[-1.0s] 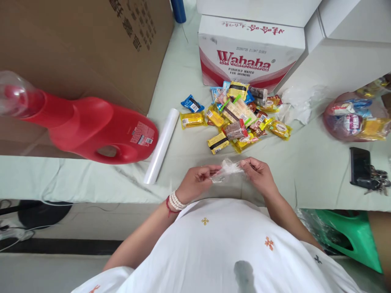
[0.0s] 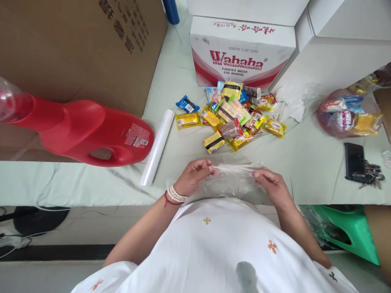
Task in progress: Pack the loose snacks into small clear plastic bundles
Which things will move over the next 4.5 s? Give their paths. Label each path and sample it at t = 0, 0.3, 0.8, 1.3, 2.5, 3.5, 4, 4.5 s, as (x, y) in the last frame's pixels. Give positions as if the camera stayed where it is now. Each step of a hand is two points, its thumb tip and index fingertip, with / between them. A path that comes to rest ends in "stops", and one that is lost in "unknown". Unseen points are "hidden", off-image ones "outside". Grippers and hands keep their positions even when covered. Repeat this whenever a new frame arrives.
clear plastic wrap sheet: (233, 174) (238, 177) (231, 173) (232, 175) (248, 180) (246, 182) (240, 179) (241, 177)
green-ended snack packet: (234, 111) (234, 111) (234, 111) (234, 111) (234, 111) (240, 173) stops
left hand: (217, 168)/(204, 176) (231, 181)/(224, 178) (216, 161)/(213, 168) (203, 167)/(201, 163) (223, 187)/(228, 171) (220, 190)/(227, 164) (201, 199)/(219, 183) (213, 173)/(210, 179)
right hand: (254, 176)/(250, 178) (242, 182)/(237, 170) (244, 158)/(242, 162) (262, 162)/(259, 163) (279, 167)/(277, 169) (244, 175)/(235, 168) (256, 207)/(246, 187) (268, 180)/(265, 180)

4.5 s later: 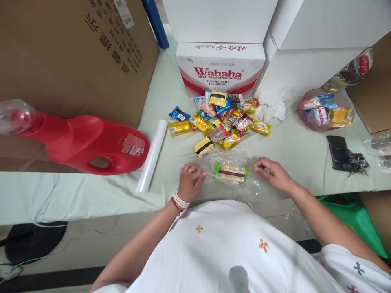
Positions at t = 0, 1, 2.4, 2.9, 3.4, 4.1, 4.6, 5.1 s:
clear plastic wrap sheet: (231, 174) (227, 167) (230, 166) (257, 154) (288, 133) (332, 102) stops
green-ended snack packet: (231, 173) (230, 169) (230, 166) (257, 154) (288, 133) (332, 102) stops
clear plastic wrap sheet: hidden hidden hidden hidden hidden (279, 118) (221, 164) (217, 164)
left hand: (205, 174)/(204, 180) (208, 168)/(206, 163) (227, 168)/(226, 158) (221, 164)/(226, 159) (197, 176)/(197, 175) (197, 173)/(199, 174) (219, 161)/(214, 162) (193, 168)/(194, 165)
right hand: (255, 173)/(254, 175) (230, 158)/(225, 157) (232, 175)/(229, 173) (259, 161)/(260, 155) unknown

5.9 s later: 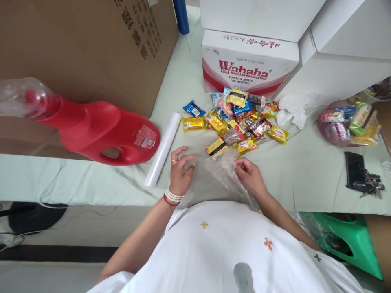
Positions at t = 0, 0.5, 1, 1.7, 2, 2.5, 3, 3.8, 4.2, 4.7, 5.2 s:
clear plastic wrap sheet: (221, 173) (236, 172) (244, 176) (255, 177) (259, 178) (256, 177) (253, 180) (242, 182) (246, 177) (254, 169) (247, 171)
dark red snack packet: (260, 128) (260, 128) (260, 128) (260, 128) (257, 131) (254, 133) (285, 148) (245, 170) stops
left hand: (199, 164)/(198, 164) (227, 162)/(227, 166) (218, 155)/(219, 165) (226, 181)/(233, 176) (231, 191)/(238, 182) (231, 194)/(239, 180) (225, 186)/(233, 167) (225, 194)/(225, 191) (225, 166)/(221, 172) (229, 170)/(239, 164) (238, 177)/(245, 170)
right hand: (232, 166)/(233, 168) (246, 164)/(245, 164) (275, 167)/(275, 168) (287, 155)/(284, 151) (261, 135)/(254, 126) (260, 139)/(251, 129) (281, 157)/(279, 143) (257, 212)/(254, 210) (265, 188)/(265, 179) (261, 153)/(252, 148) (252, 154)/(250, 155)

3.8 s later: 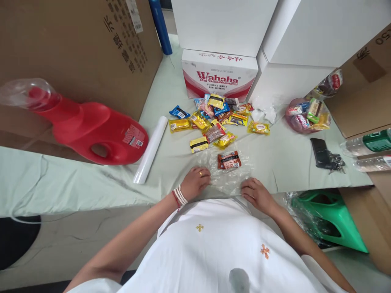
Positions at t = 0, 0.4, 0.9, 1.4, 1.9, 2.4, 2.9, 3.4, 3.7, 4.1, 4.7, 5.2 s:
clear plastic wrap sheet: (227, 171) (230, 159) (234, 148) (229, 153) (226, 155) (225, 157) (227, 155) (237, 154) (237, 155) (231, 148) (269, 143) (317, 119)
dark red snack packet: (229, 160) (229, 160) (231, 159) (232, 164) (228, 163) (226, 164) (227, 162) (231, 158) (232, 158) (230, 153) (269, 145) (317, 119)
left hand: (212, 183)/(213, 182) (208, 154)/(207, 162) (213, 157)/(222, 152) (224, 167)/(229, 161) (226, 160)/(224, 151) (214, 171)/(216, 168) (217, 166)/(216, 171) (230, 163)/(229, 163) (231, 163)/(231, 159) (227, 164)/(228, 152) (200, 158)/(194, 154) (189, 172)/(180, 167)
right hand: (243, 195)/(241, 195) (244, 169)/(245, 162) (241, 143)/(233, 139) (233, 144)/(232, 146) (234, 171)/(231, 175) (232, 172)/(230, 172) (230, 172)/(229, 174) (244, 163)/(244, 158) (243, 163)/(242, 165) (235, 161)/(229, 158) (278, 148)/(278, 147) (332, 114)/(327, 117)

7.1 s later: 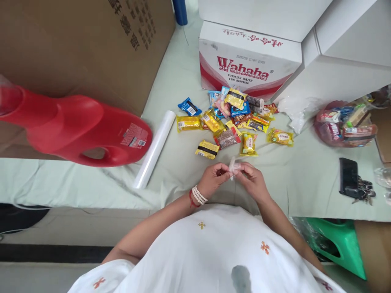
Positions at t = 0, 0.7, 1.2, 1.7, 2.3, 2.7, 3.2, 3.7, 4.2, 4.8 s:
clear plastic wrap sheet: (233, 167) (223, 174) (227, 163) (241, 163) (241, 173) (237, 177) (229, 175) (240, 179) (245, 185) (246, 174)
left hand: (234, 173)/(228, 174) (226, 179)/(220, 180) (208, 162)/(205, 169) (225, 174)/(218, 183) (231, 172)/(226, 178) (225, 179)/(220, 181) (224, 166)/(218, 171) (237, 168)/(233, 171) (240, 169)/(237, 177) (234, 167)/(232, 170)
right hand: (239, 171)/(236, 169) (222, 172)/(222, 174) (248, 169)/(248, 171) (226, 180)/(226, 181) (239, 187)/(239, 195) (246, 181)/(244, 176) (238, 171)/(237, 171) (248, 178)/(248, 178) (254, 184)/(251, 180) (267, 175)/(266, 172)

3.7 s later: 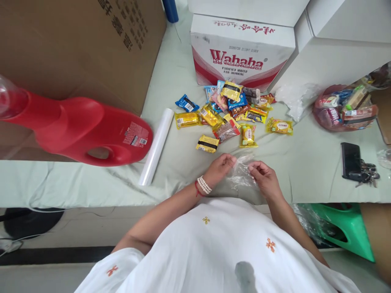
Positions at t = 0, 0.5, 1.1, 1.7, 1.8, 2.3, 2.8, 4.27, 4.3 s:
clear plastic wrap sheet: (242, 169) (247, 175) (247, 163) (244, 160) (244, 164) (247, 165) (251, 169) (246, 175) (247, 175)
yellow snack packet: (248, 135) (248, 135) (248, 135) (248, 135) (248, 135) (248, 135) (248, 135) (248, 170) (249, 171)
left hand: (237, 158)/(234, 162) (241, 159)/(238, 167) (235, 157)/(233, 161) (219, 152)/(216, 155) (215, 151)/(213, 154) (233, 174)/(236, 164) (225, 179)/(227, 174) (211, 189)/(227, 177) (210, 191)/(228, 181)
right hand: (249, 167)/(249, 168) (256, 173)/(252, 170) (268, 163)/(267, 160) (268, 158)/(269, 160) (271, 161)/(273, 163) (264, 163)/(265, 164) (283, 156)/(278, 151) (253, 183)/(247, 168) (255, 190)/(250, 171)

